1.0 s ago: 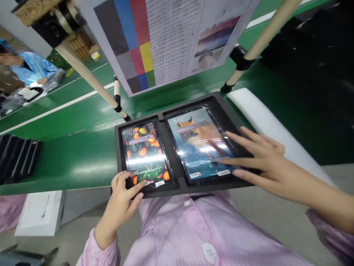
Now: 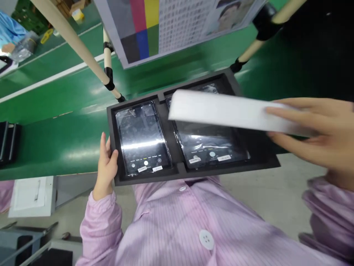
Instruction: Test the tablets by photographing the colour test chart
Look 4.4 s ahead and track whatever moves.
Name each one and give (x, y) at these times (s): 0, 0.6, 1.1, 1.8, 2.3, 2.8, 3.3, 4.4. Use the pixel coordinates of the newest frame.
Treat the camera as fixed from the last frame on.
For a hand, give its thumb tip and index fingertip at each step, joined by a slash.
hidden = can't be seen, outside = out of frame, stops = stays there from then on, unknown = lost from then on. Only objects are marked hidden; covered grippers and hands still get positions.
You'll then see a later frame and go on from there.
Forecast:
white foam strip: (243, 113) (226, 118) (317, 72) (233, 111) (213, 122) (212, 123) (210, 123) (287, 103)
left hand: (117, 151)/(103, 134) (141, 176)/(144, 166) (157, 176)/(159, 162) (148, 177)/(151, 169) (143, 178)/(145, 166) (128, 185)/(130, 170) (150, 176)/(155, 170) (163, 178)/(166, 167)
right hand: (266, 129)/(263, 107) (232, 123)/(219, 117) (256, 133)/(324, 85) (260, 140)/(266, 105) (228, 126)/(217, 119) (223, 127)/(217, 119) (222, 126)/(216, 118) (300, 136)/(320, 113)

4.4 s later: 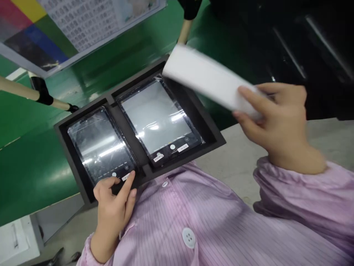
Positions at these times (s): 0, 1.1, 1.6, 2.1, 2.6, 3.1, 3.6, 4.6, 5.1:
white foam strip: (218, 83) (224, 97) stops
black tablet in protective film: (101, 150) (102, 158) (78, 159) hidden (47, 111) (36, 118) hidden (102, 168) (102, 168)
left hand: (129, 187)/(130, 175) (88, 192)/(75, 181) unknown
right hand: (231, 112)/(241, 89) (188, 122)/(201, 87) (126, 156)/(119, 127) unknown

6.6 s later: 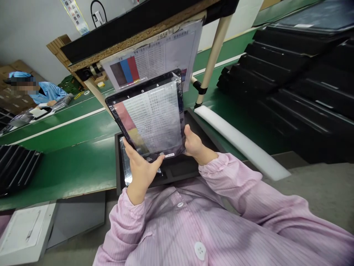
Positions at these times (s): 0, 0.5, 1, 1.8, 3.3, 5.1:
black tablet in protective film: (127, 166) (127, 166) (127, 166) (127, 166) (127, 166) outside
black tablet in protective film: (150, 120) (150, 119) (158, 129) (187, 144) (187, 144) hidden
left hand: (162, 154)/(122, 138) (165, 155)/(122, 139) (131, 145)/(124, 135) (161, 149)/(157, 141) (145, 159)/(146, 152) (183, 168)/(186, 161)
right hand: (184, 123)/(162, 129) (184, 123)/(163, 130) (197, 116)/(177, 94) unknown

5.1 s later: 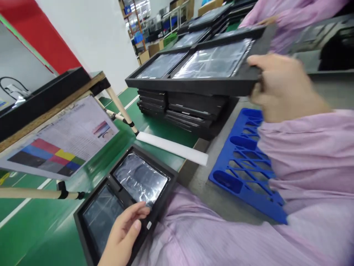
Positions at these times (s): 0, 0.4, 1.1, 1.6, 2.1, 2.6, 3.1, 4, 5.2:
white foam strip: (172, 148) (172, 148) (172, 148) (172, 148) (172, 148) (172, 148) (172, 148) (142, 165) (135, 156)
left hand: (138, 220)/(142, 204) (119, 208)/(121, 200) (110, 188)/(106, 185) (107, 254)/(107, 235) outside/(123, 256) (86, 242)/(79, 232) (108, 249)/(106, 233) outside/(89, 247) outside/(101, 255)
right hand: (245, 60)/(254, 59) (152, 161)/(151, 155) (131, 160)/(135, 158) (143, 172)/(143, 173) (157, 193)/(154, 193) (145, 162)/(142, 155) (145, 158)/(143, 148) (156, 165)/(150, 156) (156, 175)/(146, 153)

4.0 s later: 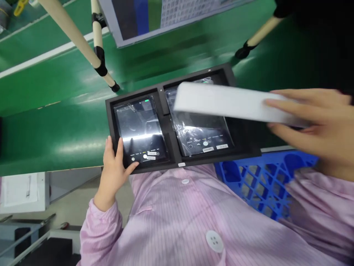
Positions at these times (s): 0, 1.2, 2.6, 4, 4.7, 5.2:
white foam strip: (243, 103) (249, 81) (223, 110) hidden (302, 105) (302, 105)
black tablet with two stacked stickers: (141, 132) (141, 132) (141, 132) (141, 132) (141, 132) (146, 137)
left hand: (135, 161)/(120, 137) (136, 161)/(129, 149) (168, 168)/(171, 157) (156, 169)/(157, 158) (136, 157)/(121, 145) (126, 145)/(122, 135)
right hand: (265, 121)/(261, 99) (238, 131)/(263, 90) (228, 116)/(215, 108) unknown

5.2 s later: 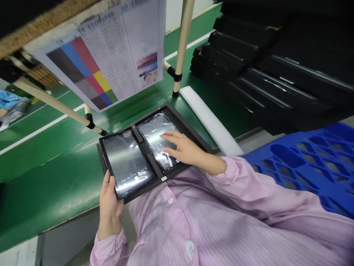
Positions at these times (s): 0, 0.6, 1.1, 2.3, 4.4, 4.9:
black tablet with two stacked stickers: (128, 164) (116, 117) (123, 122) (133, 151) (99, 193) (99, 193)
black tablet in wrinkled film: (163, 140) (163, 140) (163, 140) (163, 140) (147, 113) (125, 121)
left hand: (113, 175)/(111, 168) (104, 172)/(88, 154) (149, 164)/(93, 159) (107, 175)/(100, 159) (146, 174)/(98, 158) (149, 164)/(94, 161)
right hand: (164, 148)/(160, 136) (163, 115)/(142, 114) (168, 117)/(142, 128) (161, 131)/(146, 84) unknown

